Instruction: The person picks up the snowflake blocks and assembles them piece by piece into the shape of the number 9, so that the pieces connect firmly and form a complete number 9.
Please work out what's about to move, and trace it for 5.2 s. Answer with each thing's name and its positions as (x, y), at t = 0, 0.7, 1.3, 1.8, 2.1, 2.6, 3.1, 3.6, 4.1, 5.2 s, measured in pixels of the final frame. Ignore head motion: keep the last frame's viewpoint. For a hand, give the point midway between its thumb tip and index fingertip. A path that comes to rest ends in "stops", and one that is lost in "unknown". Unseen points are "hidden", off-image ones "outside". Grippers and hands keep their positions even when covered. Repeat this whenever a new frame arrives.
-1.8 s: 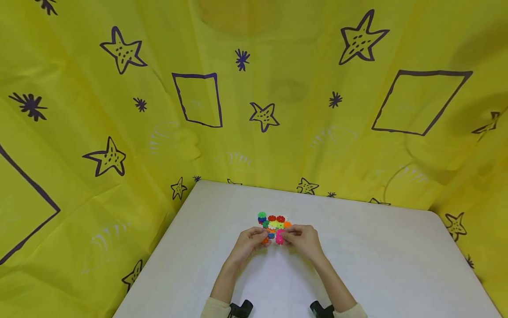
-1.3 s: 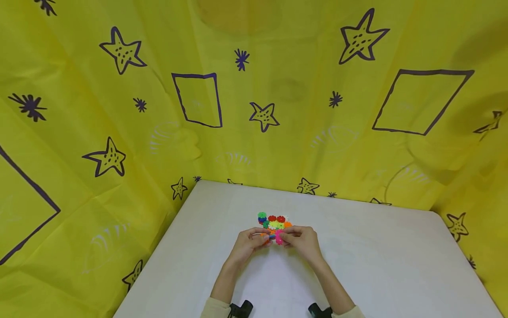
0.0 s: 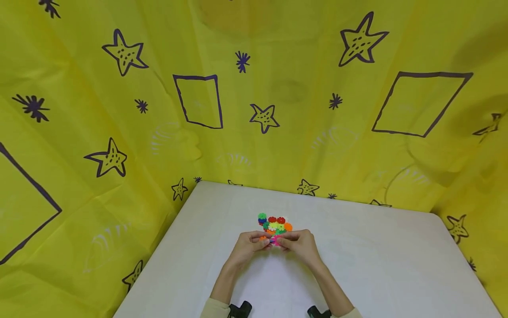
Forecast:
orange snowflake block: (263, 238) (260, 237) (258, 236) (256, 236) (255, 235) (256, 242) (258, 249) stops
blue snowflake block: (270, 240) (267, 239) (266, 238) (266, 238) (265, 236) (265, 236) (262, 243) stops
pink snowflake block: (275, 241) (275, 239) (272, 237) (271, 236) (270, 235) (270, 233) (268, 236) (266, 239) stops
pink snowflake block: hidden hidden (280, 241) (280, 238) (278, 234) (277, 235) (274, 236) stops
right hand: (282, 241) (283, 240) (284, 244) (284, 239) (284, 237) (282, 236) (278, 239) (276, 240) (276, 240) (286, 231)

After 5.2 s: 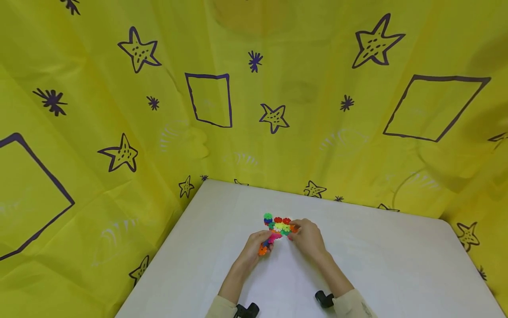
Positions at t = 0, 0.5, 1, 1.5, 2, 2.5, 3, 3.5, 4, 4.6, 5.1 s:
orange snowflake block: (263, 251) (262, 251) (262, 250) (261, 250) (263, 251) (263, 253) (265, 255) (263, 254) (263, 255) (263, 258) (263, 262)
yellow snowflake block: (286, 228) (286, 227) (288, 229) (288, 225) (285, 231) (284, 236) (283, 240) (283, 236) (280, 234) (276, 233) (274, 235)

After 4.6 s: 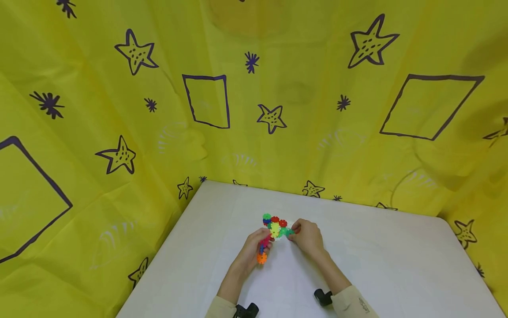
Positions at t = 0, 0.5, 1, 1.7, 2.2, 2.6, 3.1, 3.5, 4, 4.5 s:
orange snowflake block: (262, 258) (262, 262) (265, 263) (264, 266) stops
green snowflake block: (289, 232) (284, 231) (282, 232) (281, 236) stops
orange snowflake block: hidden hidden hidden hidden hidden hidden (298, 230) (298, 232) (295, 232) (288, 234)

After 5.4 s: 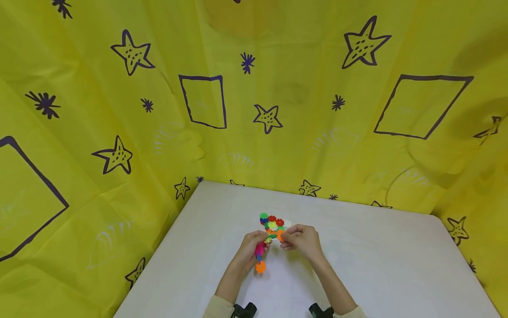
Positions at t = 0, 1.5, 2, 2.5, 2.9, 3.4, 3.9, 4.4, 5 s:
orange snowflake block: (260, 267) (267, 266) (268, 268) (272, 269) (274, 273) (274, 274) (274, 275) stops
blue snowflake block: (259, 258) (262, 258) (263, 260) (266, 264) (267, 268) (267, 269) stops
pink snowflake block: (260, 251) (258, 251) (259, 254) (261, 258) (261, 263) stops
pink snowflake block: (263, 246) (259, 244) (259, 247) (260, 251) (260, 255) stops
yellow snowflake block: (268, 240) (262, 238) (262, 240) (261, 243) (259, 246) (259, 246) (259, 248) stops
orange snowflake block: (280, 236) (272, 229) (272, 230) (270, 232) (268, 234) (269, 235) stops
pink snowflake block: (287, 235) (287, 235) (288, 235) (282, 232) (276, 232) (277, 233) (277, 233) stops

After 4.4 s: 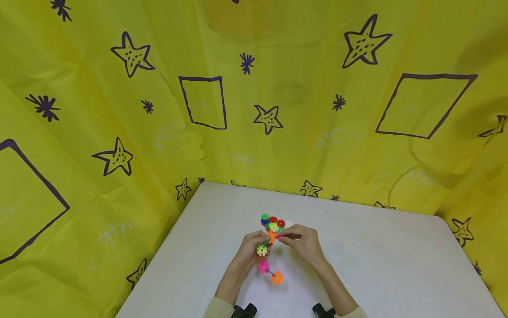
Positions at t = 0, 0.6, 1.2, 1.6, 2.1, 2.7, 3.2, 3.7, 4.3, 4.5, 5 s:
orange snowflake block: (272, 238) (272, 238) (268, 235) (266, 236) (262, 235) (259, 233) (259, 233) (262, 235) (263, 239) (262, 238) (258, 234)
pink snowflake block: (279, 236) (279, 238) (274, 234) (271, 234) (268, 233) (266, 233) (267, 233) (270, 236) (269, 238) (269, 237) (264, 233)
yellow snowflake block: (274, 226) (274, 226) (274, 226) (274, 226) (273, 226) (276, 227) (277, 229) (277, 234) (276, 238) (275, 236) (271, 232)
right hand: (282, 239) (281, 241) (284, 236) (281, 234) (277, 229) (281, 226) (284, 229) (284, 233) (283, 236) (283, 236) (286, 224)

